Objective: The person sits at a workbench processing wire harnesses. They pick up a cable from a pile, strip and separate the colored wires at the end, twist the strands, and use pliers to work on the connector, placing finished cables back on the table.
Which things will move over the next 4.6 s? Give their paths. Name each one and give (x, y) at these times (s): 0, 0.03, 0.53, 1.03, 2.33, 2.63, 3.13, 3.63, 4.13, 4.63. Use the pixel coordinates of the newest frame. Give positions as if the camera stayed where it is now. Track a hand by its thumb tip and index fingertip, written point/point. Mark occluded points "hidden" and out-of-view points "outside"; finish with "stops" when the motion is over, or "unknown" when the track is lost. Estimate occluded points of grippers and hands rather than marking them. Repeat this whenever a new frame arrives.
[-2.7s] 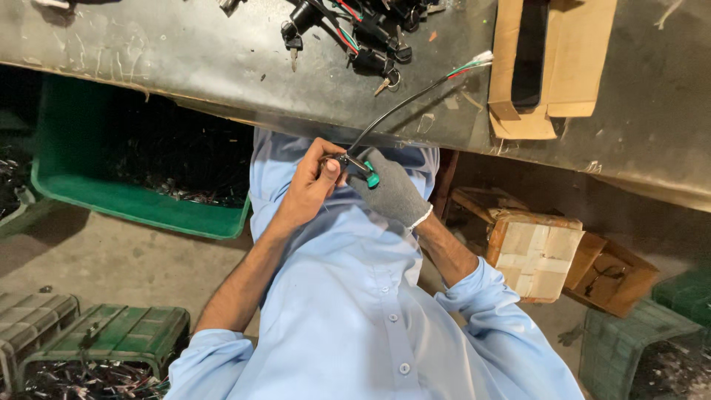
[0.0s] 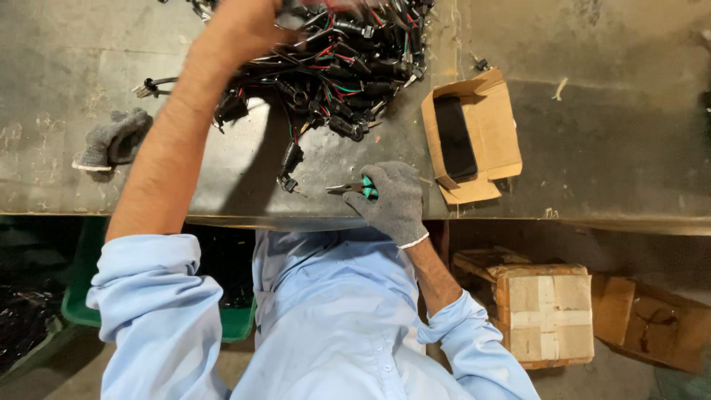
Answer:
green-handled pliers: (360, 188) (359, 188) (359, 187) (357, 192) (338, 190) (349, 191) stops
bundle of black wire harnesses: (311, 69) (311, 69) (309, 71) (294, 46) (305, 136) stops
black wire harness with key switch: hidden hidden hidden hidden (235, 20) (228, 10) (352, 156) (398, 189) (361, 215) (346, 249)
left hand: (310, 59)/(297, 20) (310, 59)/(297, 20) (313, 83)/(302, 51) (284, 58)/(275, 14) (237, 31)/(231, 21) (226, 22)/outside (337, 225)/(326, 213) (344, 244)/(350, 247) (353, 260)/(353, 241) (309, 228)/(295, 230)
right hand: (348, 198)/(365, 174) (348, 198)/(364, 174) (346, 196)/(365, 175) (346, 200)/(361, 176) (334, 203)/(342, 186) (358, 178)/(382, 149) (373, 191)/(358, 189) (398, 193)/(376, 203) (369, 223)/(358, 222) (347, 254)/(347, 248)

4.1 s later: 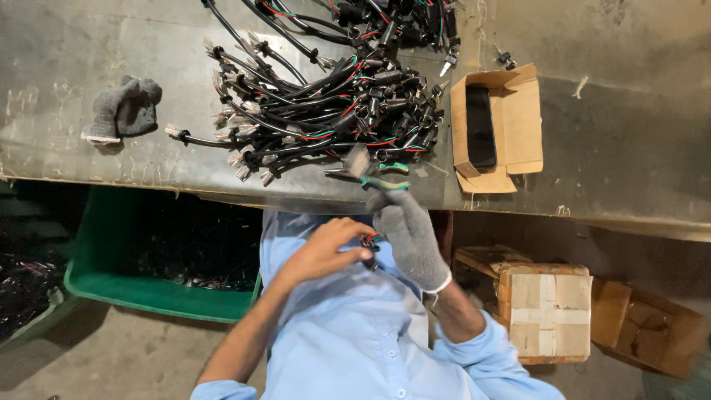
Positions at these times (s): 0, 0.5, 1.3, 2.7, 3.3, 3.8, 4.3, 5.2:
black wire harness with key switch: (378, 200) (361, 233) (375, 227) (358, 229) (378, 179) (422, 188) (447, 205) (405, 186)
left hand: (365, 245)/(366, 227) (325, 210)/(312, 211) (257, 185)/(243, 182) (313, 203)/(311, 204) (320, 210)/(340, 195) (355, 232)/(355, 215) (359, 241)/(360, 224) (356, 240)/(359, 231)
right hand: (389, 206)/(376, 206) (362, 238)/(362, 233) (368, 230)/(367, 222) (345, 240)/(348, 223) (366, 222)/(361, 219) (373, 220)/(377, 209) (366, 234)/(380, 217) (361, 235)/(366, 231)

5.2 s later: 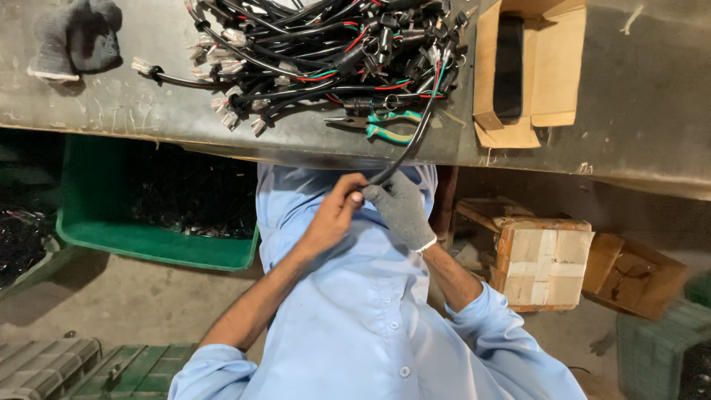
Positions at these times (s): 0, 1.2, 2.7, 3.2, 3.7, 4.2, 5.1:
green-handled pliers: (373, 124) (360, 201) (361, 196) (366, 195) (380, 131) (393, 127) (387, 128)
black wire harness with key switch: (418, 136) (396, 157) (394, 138) (399, 141) (146, 211) hidden hidden
black wire harness with key switch: hidden hidden hidden hidden hidden (294, 22) (413, 142)
left hand: (361, 193)/(365, 184) (338, 202)/(340, 193) (348, 195)/(336, 174) (345, 187)/(345, 180) (240, 183)/(188, 175) (275, 26)/(279, 17) (342, 179)/(349, 174)
right hand: (367, 189)/(372, 184) (363, 207)/(357, 200) (358, 214)/(368, 202) (358, 203)/(361, 190) (367, 141)/(381, 117) (392, 131)/(416, 110) (409, 162)/(391, 177)

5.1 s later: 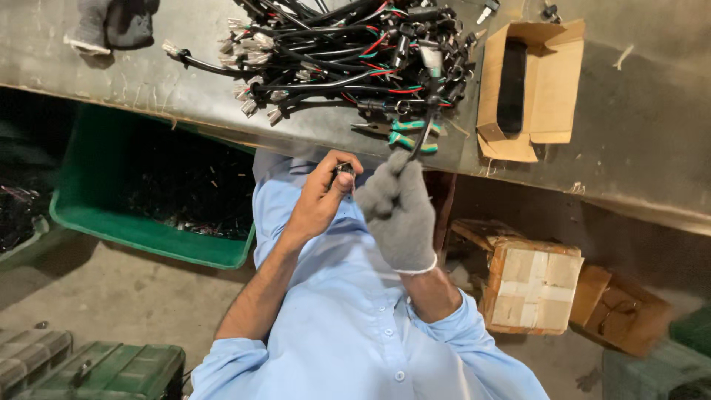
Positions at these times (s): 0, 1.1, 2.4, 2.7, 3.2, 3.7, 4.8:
green-handled pliers: (396, 131) (396, 131) (396, 131) (396, 131) (393, 187) (360, 194) (358, 199)
black wire harness with key switch: (420, 144) (361, 190) (411, 157) (414, 157) (399, 145) (403, 147) (393, 139)
left hand: (347, 177)/(354, 173) (293, 152)/(282, 150) (355, 210)/(353, 191) (356, 207)/(358, 193) (350, 199)/(340, 170) (345, 205)/(338, 188) (342, 193)/(334, 172)
right hand: (416, 161)/(397, 172) (366, 203)/(362, 194) (363, 200)/(366, 189) (361, 199)/(366, 192) (393, 177)/(400, 169) (353, 202)/(354, 178) (347, 213)/(359, 206)

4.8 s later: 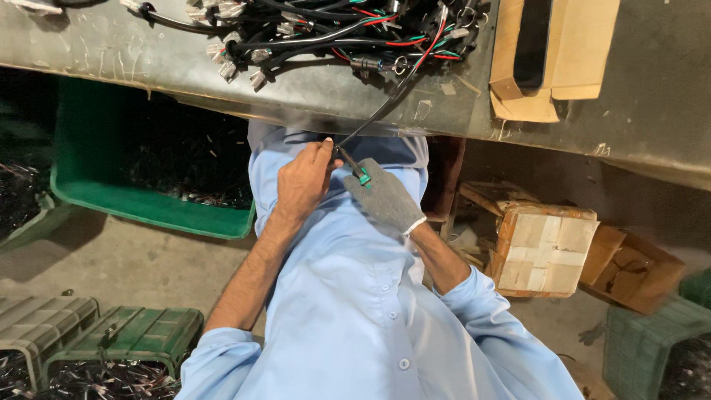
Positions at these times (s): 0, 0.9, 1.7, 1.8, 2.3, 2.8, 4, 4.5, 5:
green-handled pliers: (357, 168) (363, 167) (387, 99) (389, 97) (411, 93) stops
black wire harness with key switch: (393, 98) (392, 98) (130, 163) hidden hidden hidden hidden hidden hidden
black wire harness with key switch: hidden hidden hidden hidden (296, 40) (419, 69) (368, 168) (355, 161) (412, 123)
left hand: (340, 161)/(330, 138) (345, 165)/(332, 147) (245, 136)/(186, 127) (261, 124)/(228, 104) (315, 45)/(326, 36) (360, 164)/(338, 100) (341, 172)/(324, 158) (317, 142)/(298, 138) (354, 174)/(353, 160)
right hand: (346, 182)/(360, 174) (355, 178)/(363, 165) (377, 110)/(397, 79) (378, 103)/(397, 77) (434, 107)/(461, 69) (409, 83)/(391, 83) (365, 181)/(361, 167) (360, 177)/(354, 165) (363, 163)/(362, 162)

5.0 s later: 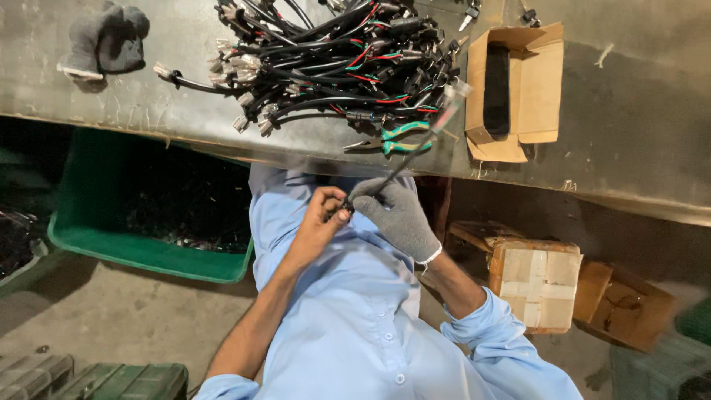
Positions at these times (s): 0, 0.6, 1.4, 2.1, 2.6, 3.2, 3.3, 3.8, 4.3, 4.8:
green-handled pliers: (390, 141) (390, 141) (390, 141) (389, 183) (361, 202) (362, 196) (363, 204) (362, 200) (350, 194) (351, 201)
black wire harness with key switch: (400, 167) (395, 158) (396, 152) (391, 159) (392, 162) (383, 150) (383, 151) (384, 149) (383, 145) (389, 161)
left hand: (350, 213)/(348, 201) (341, 208)/(345, 196) (344, 196)/(347, 188) (347, 212)/(338, 194) (344, 213)/(337, 197) (340, 206)/(329, 194) (343, 208)/(327, 192) (343, 206)/(331, 184) (337, 196)/(323, 175) (336, 195)/(336, 190)
right hand: (358, 201)/(357, 201) (347, 211)/(350, 201) (357, 195)/(363, 184) (354, 186)/(351, 187) (345, 218)/(351, 199) (349, 217)/(356, 205) (351, 226)/(363, 217) (346, 220)/(359, 219) (336, 212)/(347, 204) (341, 211)/(346, 195)

